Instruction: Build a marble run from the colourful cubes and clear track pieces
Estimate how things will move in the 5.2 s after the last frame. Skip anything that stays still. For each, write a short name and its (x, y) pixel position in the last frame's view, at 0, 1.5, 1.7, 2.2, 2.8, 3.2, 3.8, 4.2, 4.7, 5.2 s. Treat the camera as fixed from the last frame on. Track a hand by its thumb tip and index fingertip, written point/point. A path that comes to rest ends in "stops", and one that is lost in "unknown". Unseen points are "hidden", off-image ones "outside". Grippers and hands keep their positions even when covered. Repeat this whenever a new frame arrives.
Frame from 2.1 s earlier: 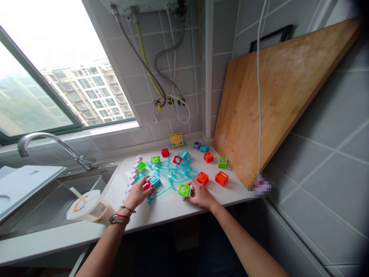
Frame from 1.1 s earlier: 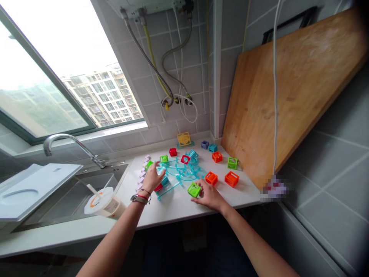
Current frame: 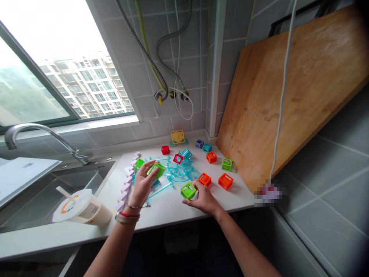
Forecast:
green cube: (188, 191) (184, 199) (185, 200) (185, 205) (188, 202) (191, 195) (192, 195) (193, 193) (193, 193) (197, 188)
green cube: (157, 170) (170, 205) (169, 205) (173, 209) (177, 204) (180, 193) (181, 191) (182, 189) (183, 189) (186, 185)
green cube: (139, 164) (139, 164) (139, 164) (139, 164) (139, 164) (141, 163) (142, 162) (157, 177) (168, 197) (172, 196)
left hand: (158, 168)/(156, 161) (174, 198)/(180, 195) (175, 200)/(180, 194) (177, 201)/(179, 190) (177, 196)/(177, 184) (145, 164)/(141, 159) (140, 162)/(141, 160) (154, 174)/(150, 177) (172, 197)/(163, 200) (171, 198)/(168, 199)
right hand: (183, 203)/(189, 189) (183, 208)/(188, 201) (183, 207)/(187, 201) (183, 211)/(179, 200) (183, 210)/(181, 196) (184, 201)/(184, 187) (185, 200)/(185, 187) (185, 198)/(187, 185) (187, 198)/(188, 185) (190, 193)/(192, 180)

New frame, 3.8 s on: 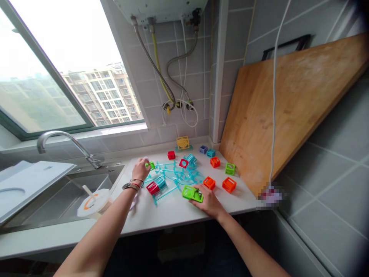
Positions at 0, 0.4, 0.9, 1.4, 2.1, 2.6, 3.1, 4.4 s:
green cube: (198, 197) (199, 195) (199, 195) (203, 190) (197, 197) stops
green cube: (188, 192) (189, 190) (190, 191) (193, 187) (187, 193) stops
green cube: (150, 166) (166, 180) (175, 199) (179, 198) (183, 204) (184, 207) stops
left hand: (150, 165)/(150, 164) (164, 177)/(160, 179) (180, 198)/(171, 201) (179, 198)/(176, 200) (184, 202)/(179, 205) (185, 204)/(185, 198) (186, 207)/(186, 197) (186, 207)/(186, 199)
right hand: (191, 201)/(192, 189) (192, 199)/(193, 188) (193, 200)/(194, 187) (196, 194)/(198, 183) (192, 206)/(191, 190) (192, 209)/(191, 189) (194, 203)/(192, 190) (194, 205)/(192, 191)

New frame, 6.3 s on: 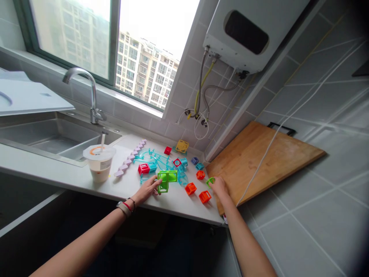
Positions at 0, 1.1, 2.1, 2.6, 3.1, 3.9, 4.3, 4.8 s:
green cube: (172, 176) (175, 180) (176, 190) (177, 191) (177, 191) (176, 191) (184, 174) (191, 137)
green cube: (163, 177) (166, 179) (167, 188) (168, 188) (168, 189) (167, 190) (175, 171) (185, 135)
green cube: (163, 187) (165, 190) (166, 196) (166, 196) (167, 197) (171, 186) (173, 180) (183, 141)
green cube: (211, 182) (173, 190) (175, 198) (175, 198) (175, 199) (179, 188) (180, 183) (188, 142)
left hand: (162, 180)/(162, 181) (165, 185)/(164, 184) (168, 199)/(168, 190) (168, 199)/(168, 190) (168, 200)/(168, 190) (169, 200)/(168, 190) (175, 180)/(174, 168) (183, 140)/(183, 137)
right hand: (210, 183)/(211, 179) (176, 188)/(175, 183) (172, 202)/(173, 189) (174, 202)/(174, 189) (175, 202)/(174, 189) (174, 203)/(174, 189) (181, 184)/(183, 173) (188, 140)/(190, 136)

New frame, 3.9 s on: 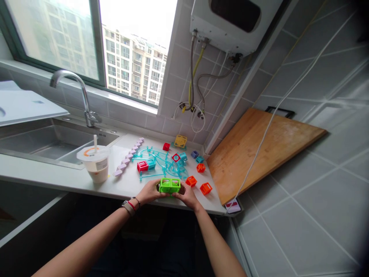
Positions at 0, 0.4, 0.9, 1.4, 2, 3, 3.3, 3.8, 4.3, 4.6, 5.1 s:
green cube: (175, 185) (181, 168) (188, 130) stops
green cube: (165, 185) (172, 167) (181, 129) stops
green cube: (169, 181) (171, 175) (180, 136) stops
green cube: (177, 182) (179, 177) (186, 137) stops
left hand: (169, 195)/(167, 185) (173, 175)/(171, 163) (180, 135)/(180, 132) (180, 133)/(180, 130) (179, 138)/(178, 132) (179, 138)/(179, 136) (178, 140)/(177, 134) (172, 141)/(170, 135) (159, 178)/(159, 179) (159, 178)/(158, 181) (152, 171)/(152, 168)
right hand: (174, 197)/(173, 184) (180, 178)/(181, 167) (185, 134)/(186, 130) (186, 133)/(187, 129) (183, 138)/(184, 134) (184, 138)/(185, 135) (182, 141)/(185, 137) (189, 145)/(190, 142) (173, 183)/(171, 183) stops

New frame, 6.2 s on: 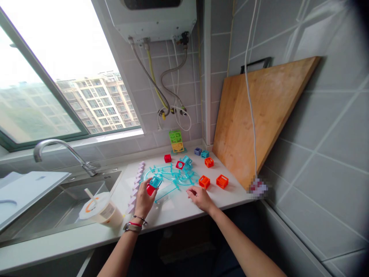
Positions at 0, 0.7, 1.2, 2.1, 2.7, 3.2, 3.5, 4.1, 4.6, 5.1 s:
turquoise cube: (156, 182) (161, 186) (176, 173) (203, 163) (196, 158) (193, 155) (193, 153) (200, 200) (194, 200) (189, 204)
turquoise cube: (187, 161) (187, 161) (187, 161) (187, 161) (187, 160) (185, 170) (184, 177) (179, 199) (180, 208) (179, 208)
left hand: (156, 188)/(152, 179) (160, 193)/(158, 183) (160, 192)/(159, 185) (178, 174)/(178, 168) (187, 159)/(185, 156) (187, 160)/(185, 158) (189, 161)/(185, 150) (181, 204)/(178, 194) (181, 213)/(180, 202) (182, 213)/(179, 203)
right hand: (188, 192)/(186, 194) (167, 187)/(161, 180) (174, 175)/(170, 174) (199, 163)/(206, 160) (194, 162)/(193, 159) (194, 156)/(196, 157) (194, 154)/(196, 155) (195, 187)/(196, 191) (194, 201)/(193, 194) (190, 206)/(188, 195)

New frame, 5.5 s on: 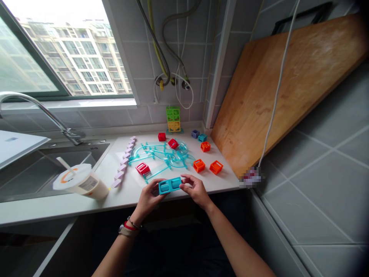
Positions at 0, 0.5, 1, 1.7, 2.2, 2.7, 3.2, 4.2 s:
turquoise cube: (176, 184) (175, 184) (177, 186) (176, 185) (173, 182) (172, 181) (172, 181) (168, 178)
turquoise cube: (165, 187) (164, 187) (165, 188) (164, 189) (161, 185) (161, 185) (160, 184) (156, 183)
turquoise cube: (202, 138) (202, 138) (202, 138) (202, 138) (202, 138) (200, 139) (202, 130) (178, 175)
right hand: (179, 187)/(180, 175) (178, 193)/(178, 179) (179, 194)/(179, 179) (178, 194)/(177, 179) (180, 184)/(179, 167) (198, 137)/(200, 133) (202, 133)/(206, 124) (179, 183)/(182, 170)

